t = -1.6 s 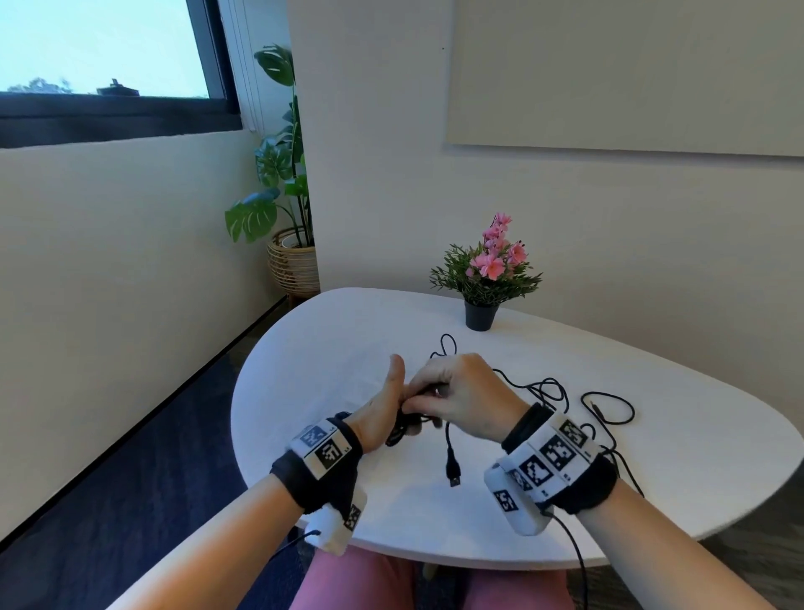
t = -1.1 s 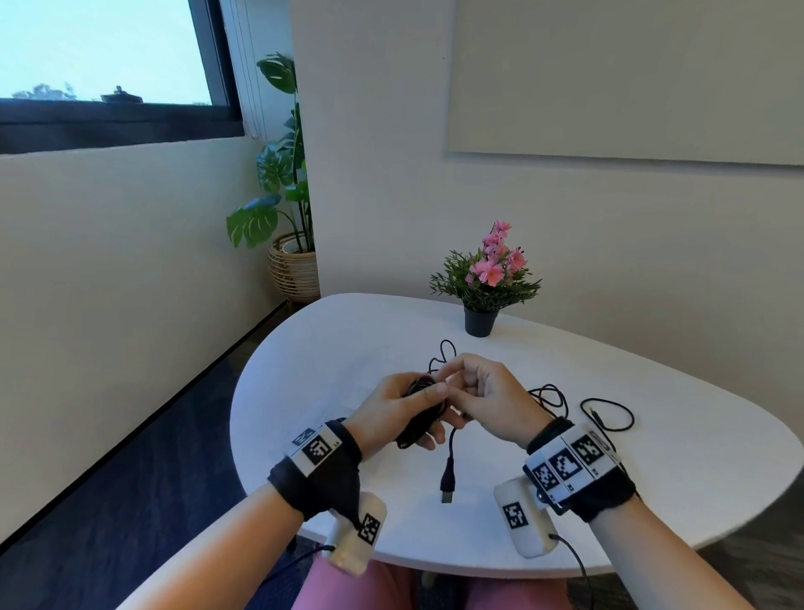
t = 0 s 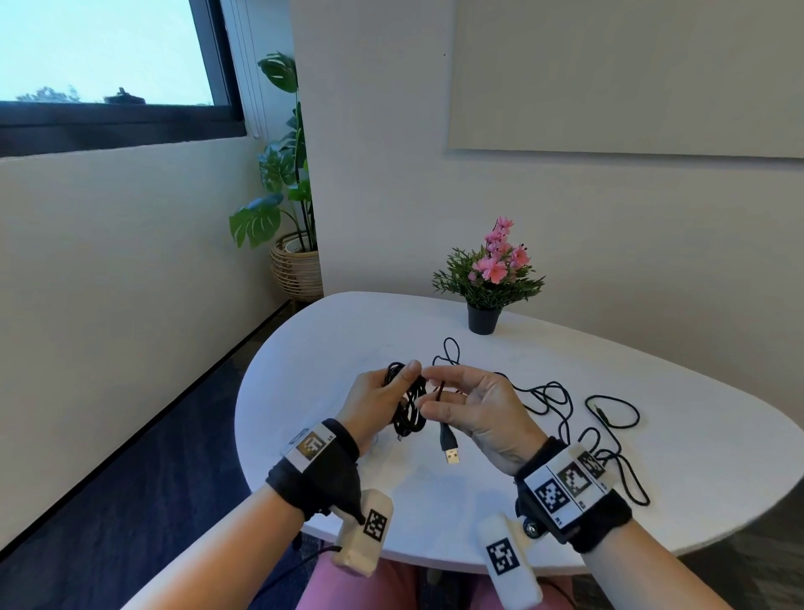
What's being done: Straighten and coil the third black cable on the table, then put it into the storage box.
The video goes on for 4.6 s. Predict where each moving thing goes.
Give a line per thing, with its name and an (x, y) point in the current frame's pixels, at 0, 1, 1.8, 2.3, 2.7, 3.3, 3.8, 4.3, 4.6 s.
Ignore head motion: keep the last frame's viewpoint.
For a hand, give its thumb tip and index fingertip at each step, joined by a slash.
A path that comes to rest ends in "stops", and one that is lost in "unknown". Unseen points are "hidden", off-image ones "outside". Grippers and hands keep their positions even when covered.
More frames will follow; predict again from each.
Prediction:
black USB cable: (410, 400) (395, 380) (415, 373) (418, 367) (418, 364) (432, 370) (426, 351) (422, 374) (424, 371)
left hand: (418, 357)/(420, 389) (388, 349)/(412, 363) (392, 334)/(420, 331) (403, 334)/(416, 329) (400, 333)/(414, 328) (440, 371)/(436, 343) (401, 334)/(412, 336) (402, 352)/(416, 355) (407, 347)/(419, 356)
right hand: (426, 411)/(423, 375) (401, 432)/(386, 414) (436, 378)/(430, 404) (436, 392)/(423, 403) (422, 392)/(415, 405) (436, 382)/(438, 411) (456, 370)/(443, 374) (439, 383)/(434, 381) (436, 383)/(433, 361)

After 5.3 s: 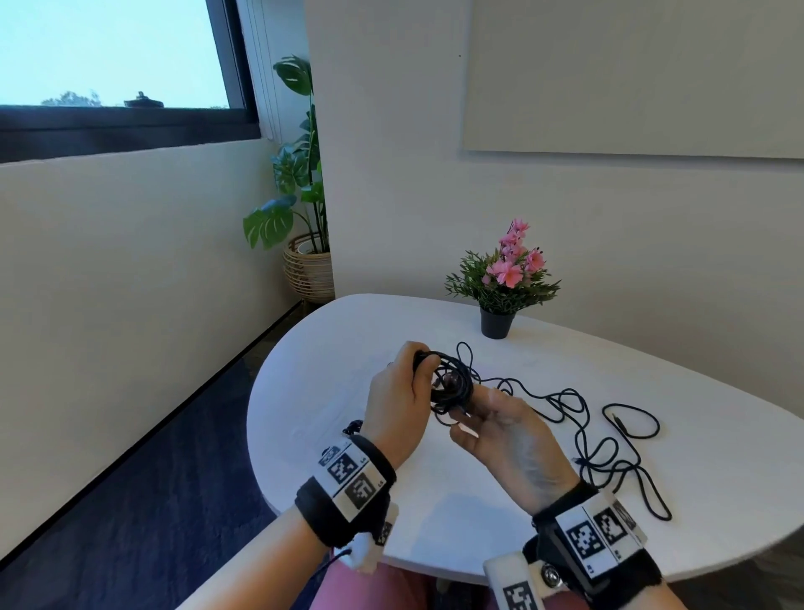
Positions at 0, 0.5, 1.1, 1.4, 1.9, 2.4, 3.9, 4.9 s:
black USB cable: (446, 382) (459, 385) (451, 389) (452, 395) (448, 412) (435, 411) (437, 429) (373, 385)
left hand: (431, 355)/(433, 359) (446, 366)/(449, 362) (439, 371)/(439, 365) (438, 377)/(440, 371) (442, 393)/(442, 389) (430, 393)/(431, 389) (429, 410)/(436, 426) (279, 452)/(283, 442)
right hand: (480, 395)/(447, 384) (481, 387)/(466, 372) (472, 394)/(469, 384) (471, 395)/(456, 390) (454, 398)/(457, 395) (432, 412)/(437, 403) (448, 414)/(439, 411) (383, 392)/(386, 394)

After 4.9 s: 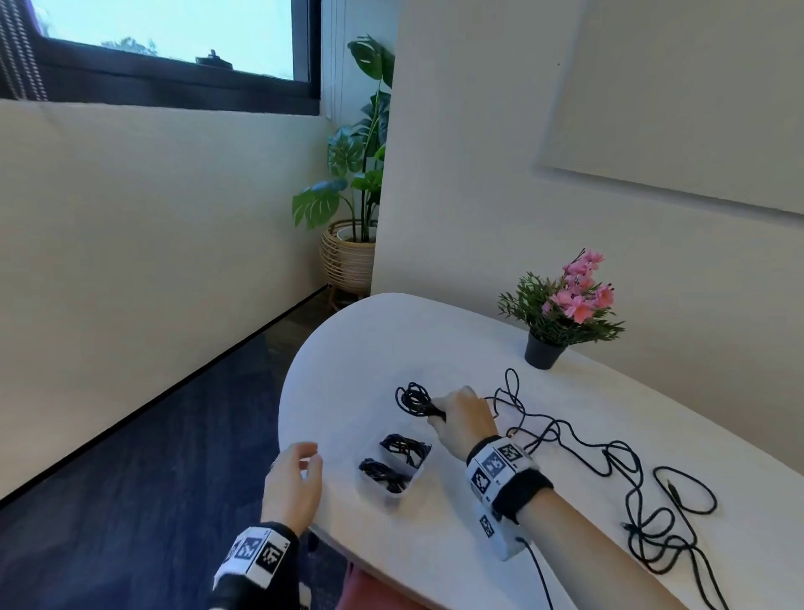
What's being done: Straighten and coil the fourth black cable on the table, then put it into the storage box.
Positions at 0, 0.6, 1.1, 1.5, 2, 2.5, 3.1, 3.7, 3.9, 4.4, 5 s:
black USB cable: (420, 402) (409, 416) (409, 414) (410, 415) (405, 427) (423, 428) stops
long black cable: (647, 503) (647, 503) (647, 503) (647, 503) (647, 503) (647, 503) (647, 503) (623, 486) (623, 459) (508, 471) (629, 462)
left hand: (313, 456)/(317, 445) (312, 470)/(315, 458) (313, 464)/(316, 453) (313, 469)/(318, 456) (316, 471)/(321, 461) (314, 473)/(320, 461) (320, 473)/(328, 461) (356, 492)/(367, 481) (368, 499)/(380, 490) (508, 552)/(479, 472) (435, 507)/(438, 506)
right hand: (430, 413)/(431, 414) (426, 426)/(433, 432) (424, 422)/(425, 429) (400, 417)/(410, 401) (411, 425)/(416, 424) (419, 425)/(420, 418) (482, 409)/(476, 396) (621, 502)/(612, 498) (632, 453)/(616, 448) (504, 440)/(495, 408) (695, 408)/(676, 403)

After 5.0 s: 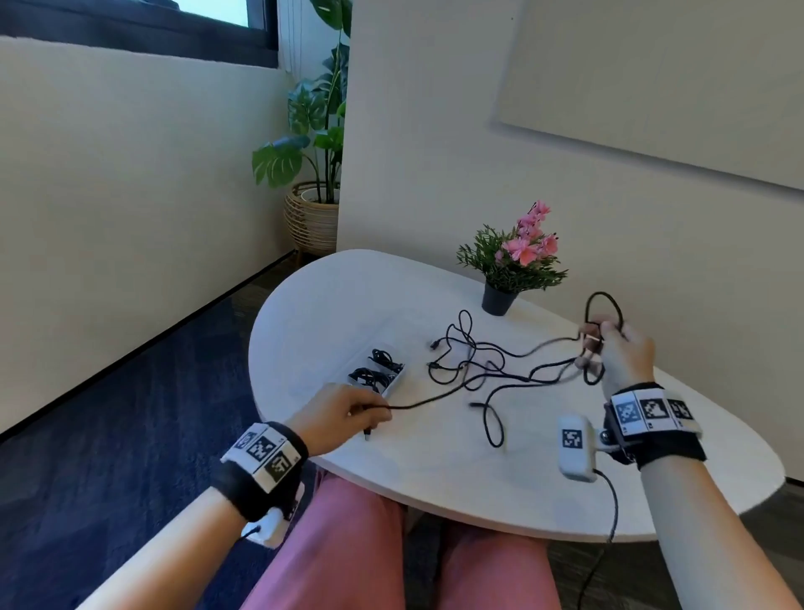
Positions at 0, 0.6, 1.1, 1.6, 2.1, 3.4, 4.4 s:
long black cable: (553, 371) (539, 406) (562, 411) (557, 404) (551, 410) (538, 396) (527, 411)
left hand: (388, 412)/(392, 413) (368, 368)/(378, 370) (425, 389)/(430, 399) (398, 348)/(411, 369) (370, 306)/(383, 326) (410, 342)/(414, 368) (385, 330)/(405, 344)
right hand: (606, 324)/(591, 320) (586, 389)/(606, 416) (447, 389)/(434, 371) (493, 352)/(476, 361) (451, 382)/(435, 394) (480, 372)/(467, 364) (416, 397)/(404, 415)

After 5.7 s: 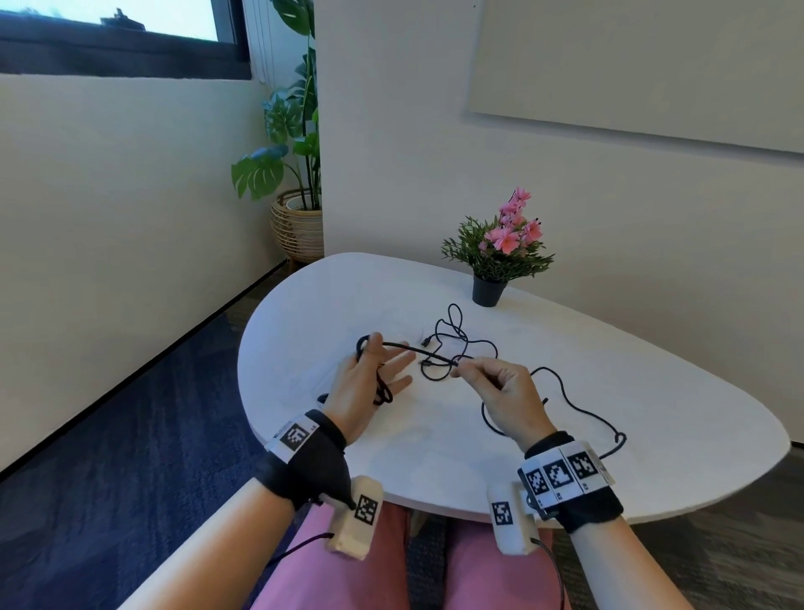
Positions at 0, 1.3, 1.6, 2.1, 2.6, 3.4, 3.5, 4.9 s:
long black cable: (459, 375) (437, 384) (392, 376) (399, 389) (418, 409) (388, 376) (393, 380) (351, 355)
left hand: (379, 332)/(402, 353) (412, 372)/(428, 390) (372, 335)/(413, 355) (393, 343)/(385, 352) (420, 376)/(426, 417) (381, 338)/(419, 348) (393, 344)/(433, 357) (362, 326)/(375, 341)
right hand: (461, 365)/(450, 370) (464, 363)/(462, 393) (424, 415)/(408, 421) (429, 400)/(419, 400) (434, 382)/(442, 380) (418, 399)/(406, 414) (406, 407)/(400, 427) (452, 405)/(452, 370)

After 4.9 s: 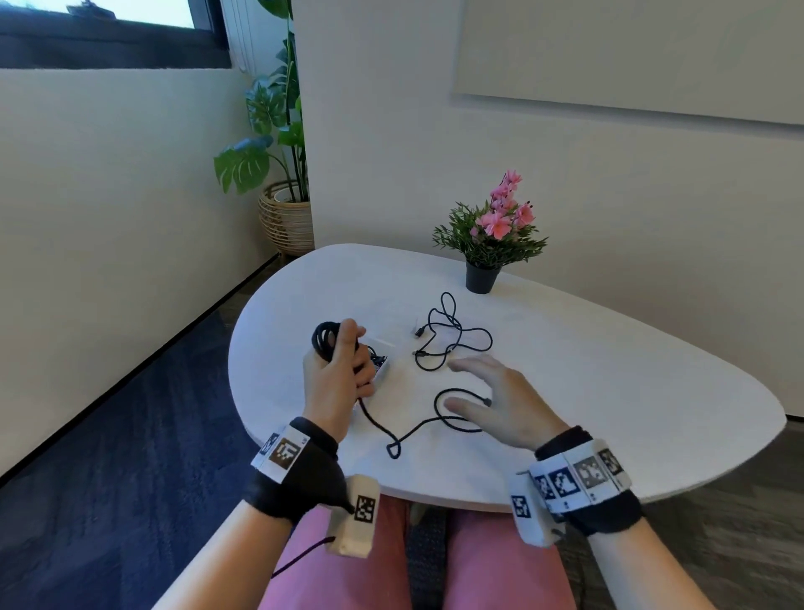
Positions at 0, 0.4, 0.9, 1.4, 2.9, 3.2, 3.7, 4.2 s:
long black cable: (339, 350) (356, 347) (422, 390) (379, 373) (346, 363) (405, 404) (379, 398) (364, 368)
left hand: (349, 319)/(364, 334) (367, 315)/(377, 334) (452, 409)/(426, 414) (385, 340)/(420, 348) (353, 328)/(363, 350) (432, 387)/(422, 420) (392, 360)/(403, 387) (351, 332)/(381, 344)
right hand: (445, 396)/(444, 360) (416, 388)/(414, 405) (440, 362)/(447, 364) (418, 385)/(408, 396) (431, 375)/(439, 386) (439, 357)/(441, 355) (457, 347)/(455, 347) (410, 406)/(392, 374)

